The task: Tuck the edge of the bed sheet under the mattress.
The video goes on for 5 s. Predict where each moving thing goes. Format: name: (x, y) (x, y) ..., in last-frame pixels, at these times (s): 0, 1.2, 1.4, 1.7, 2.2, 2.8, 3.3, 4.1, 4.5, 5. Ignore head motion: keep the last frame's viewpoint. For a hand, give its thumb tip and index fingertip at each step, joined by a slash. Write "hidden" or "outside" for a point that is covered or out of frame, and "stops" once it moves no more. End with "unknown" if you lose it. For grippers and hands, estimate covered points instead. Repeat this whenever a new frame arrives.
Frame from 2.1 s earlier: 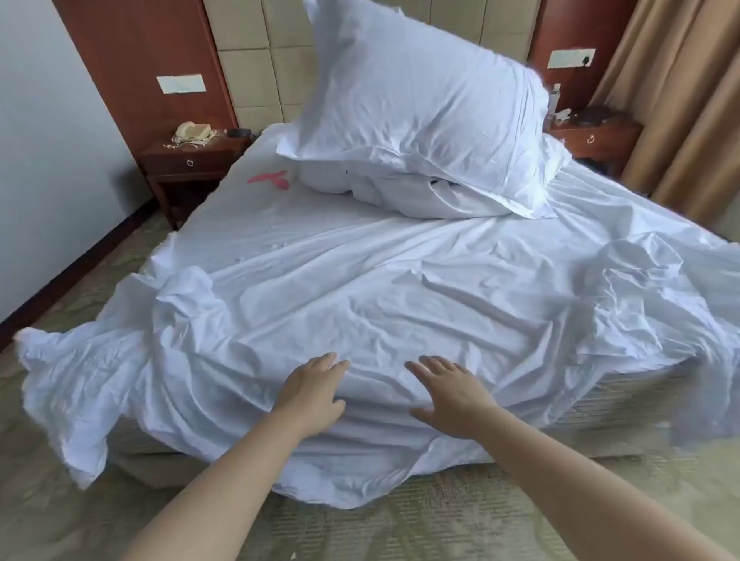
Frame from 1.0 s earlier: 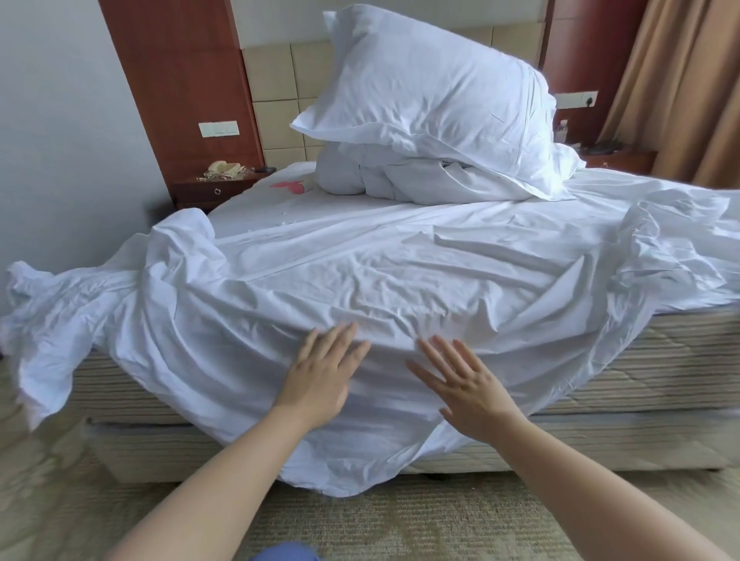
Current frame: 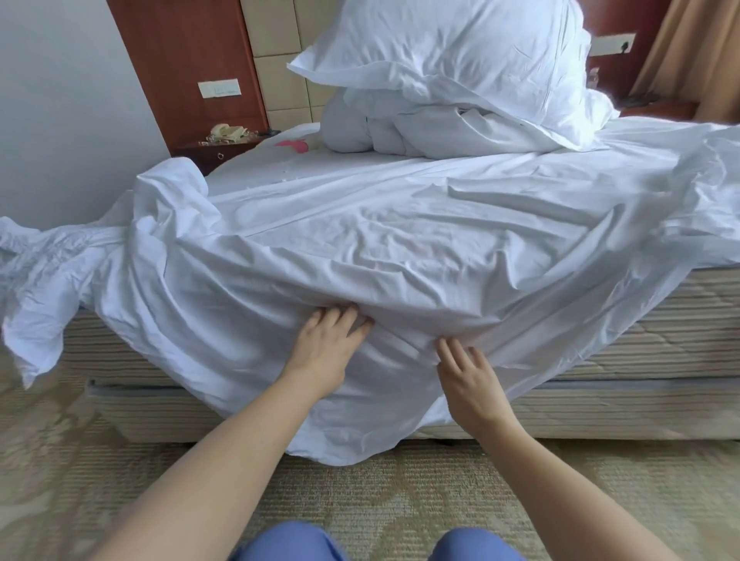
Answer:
left hand: (343, 358)/(370, 313) (351, 404)/(371, 372) (374, 405)/(379, 370) (379, 409)/(378, 377) (387, 428)/(382, 383) (386, 419)/(389, 376) (369, 427)/(381, 419) (367, 414)/(374, 401) (365, 428)/(380, 407) (367, 430)/(375, 398)
right hand: (464, 387)/(455, 372) (465, 404)/(450, 383) (459, 403)/(443, 377) (459, 398)/(443, 378) (441, 419)/(431, 371) (426, 405)/(422, 371) (450, 428)/(434, 410) (460, 425)/(446, 409) (427, 414)/(420, 377) (420, 394)/(415, 371)

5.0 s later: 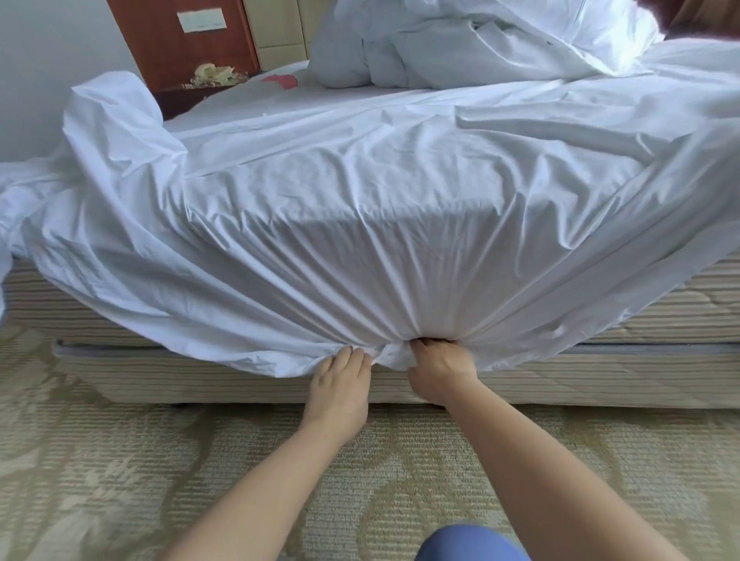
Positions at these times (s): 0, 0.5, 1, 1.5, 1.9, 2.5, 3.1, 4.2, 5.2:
white bed sheet: (376, 214) (376, 215) (368, 213) (371, 213) (374, 212) (367, 212) (335, 215) (168, 192) (169, 224)
left hand: (355, 397)/(364, 362) (339, 365)/(354, 346) (347, 390)/(366, 355) (354, 388)/(361, 335) (342, 384)/(366, 341) (278, 386)/(290, 375) (161, 327)/(173, 317) (56, 252)/(70, 220) unknown
right hand: (415, 359)/(410, 333) (449, 416)/(435, 387) (430, 387)/(418, 353) (398, 370)/(404, 327) (414, 383)/(409, 333) (373, 386)/(352, 360) (231, 315)/(202, 276) (69, 279)/(107, 207) (20, 373)/(42, 339)

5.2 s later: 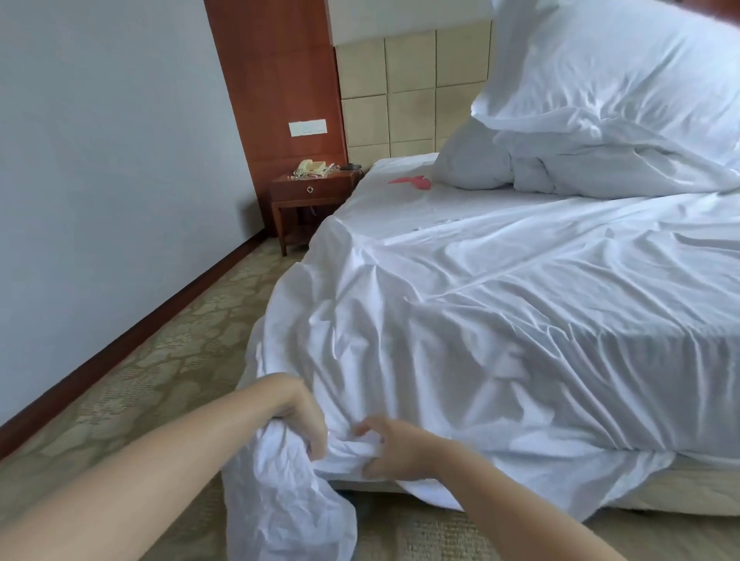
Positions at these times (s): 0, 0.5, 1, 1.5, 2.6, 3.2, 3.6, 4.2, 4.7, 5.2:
white bed sheet: (472, 330) (458, 339) (454, 335) (447, 331) (446, 338) (446, 343) (439, 338) (460, 335) (494, 328) (492, 330)
right hand: (363, 467)/(352, 430) (334, 389)/(319, 357) (361, 375)/(354, 332) (358, 354)/(353, 342) (369, 370)/(382, 374) (355, 389)/(372, 398) (356, 368)/(363, 385) (393, 433)/(412, 447) (483, 371)/(511, 383) (522, 419)/(532, 439)

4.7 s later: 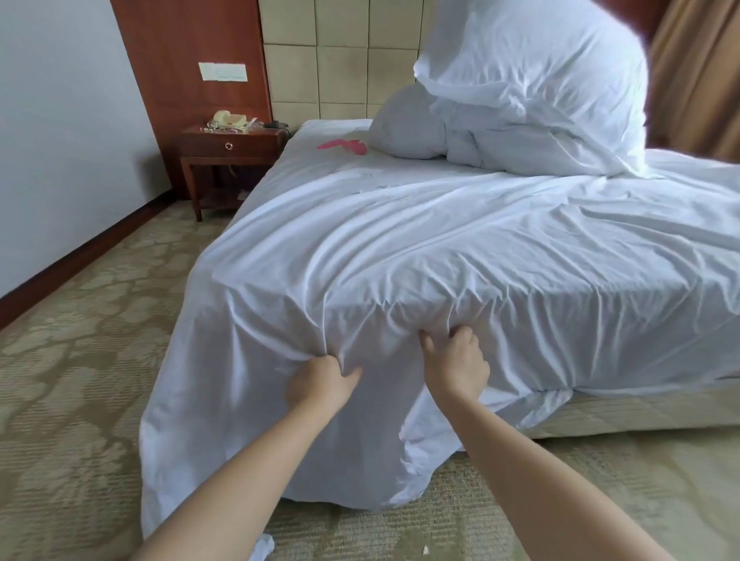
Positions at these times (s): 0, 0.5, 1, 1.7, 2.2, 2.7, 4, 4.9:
white bed sheet: (439, 289) (440, 291) (439, 286) (425, 294) (421, 290) stops
left hand: (358, 363)/(334, 381) (376, 363)/(363, 374) (399, 383)/(378, 370) (403, 402)/(388, 416) (407, 434)/(396, 422) (385, 421)/(394, 400) (371, 443)/(383, 422) (381, 411)/(383, 427)
right hand: (429, 330)/(453, 339) (466, 371)/(476, 387) (462, 399)/(471, 396) (452, 456)/(441, 392) (462, 437)/(436, 424) (435, 415)/(423, 385) (425, 424)/(441, 432) (435, 397)/(430, 398)

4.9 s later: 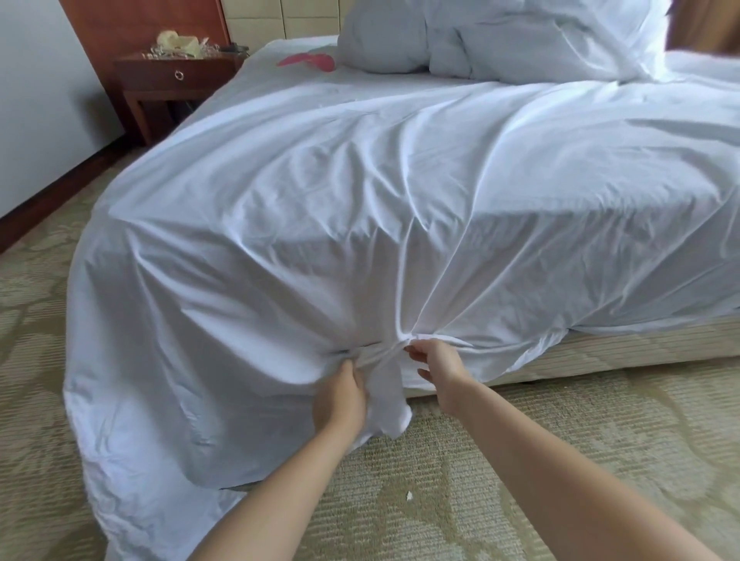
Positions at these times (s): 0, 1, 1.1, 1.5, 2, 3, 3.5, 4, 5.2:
white bed sheet: (387, 226) (373, 229) (371, 231) (377, 229) (379, 229) (375, 228) (374, 227) (384, 225) (364, 228)
left hand: (351, 365)/(354, 381) (342, 376)/(351, 359) (341, 374)/(350, 356) (337, 375)/(349, 357) (343, 378)/(352, 338) (301, 394)/(308, 380) (310, 381)/(316, 339) (332, 390)/(308, 390) (267, 383)/(287, 363)
right hand: (412, 346)/(405, 348) (384, 367)/(377, 356) (381, 363)/(376, 353) (402, 383)/(386, 357) (408, 393)/(386, 370) (366, 384)/(344, 341) (359, 383)/(344, 334) (378, 388)/(360, 375) (329, 382)/(313, 338)

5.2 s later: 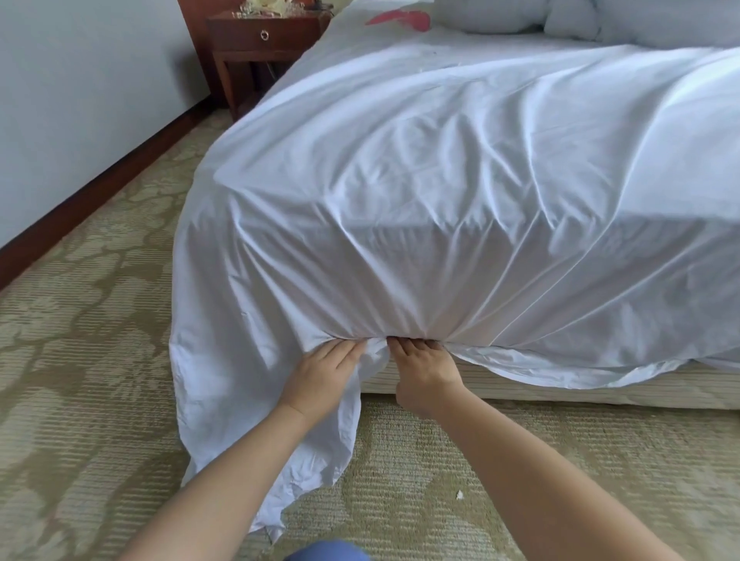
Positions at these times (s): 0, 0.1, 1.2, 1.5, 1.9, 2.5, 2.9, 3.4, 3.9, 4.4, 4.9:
white bed sheet: (457, 214) (452, 212) (456, 213) (452, 213) (439, 212) (414, 216) (419, 217) (410, 215) (418, 216) (423, 213) (418, 218)
left hand: (339, 364)/(358, 346) (335, 376)/(358, 347) (328, 376)/(339, 355) (314, 397)/(339, 365) (301, 388)/(326, 364) (276, 392)/(303, 359) (262, 395)/(277, 385) (229, 374)/(212, 369) (267, 367)/(272, 375) (283, 340)/(293, 345) (304, 387)/(305, 367)
right hand: (399, 373)/(386, 324) (393, 367)/(386, 325) (371, 368)/(368, 329) (375, 367)/(368, 337) (370, 379)/(353, 339) (346, 358)/(341, 339) (355, 383)/(344, 333) (332, 390)/(339, 393) (343, 386)/(344, 388) (287, 389)/(336, 355) (355, 353)/(356, 352)

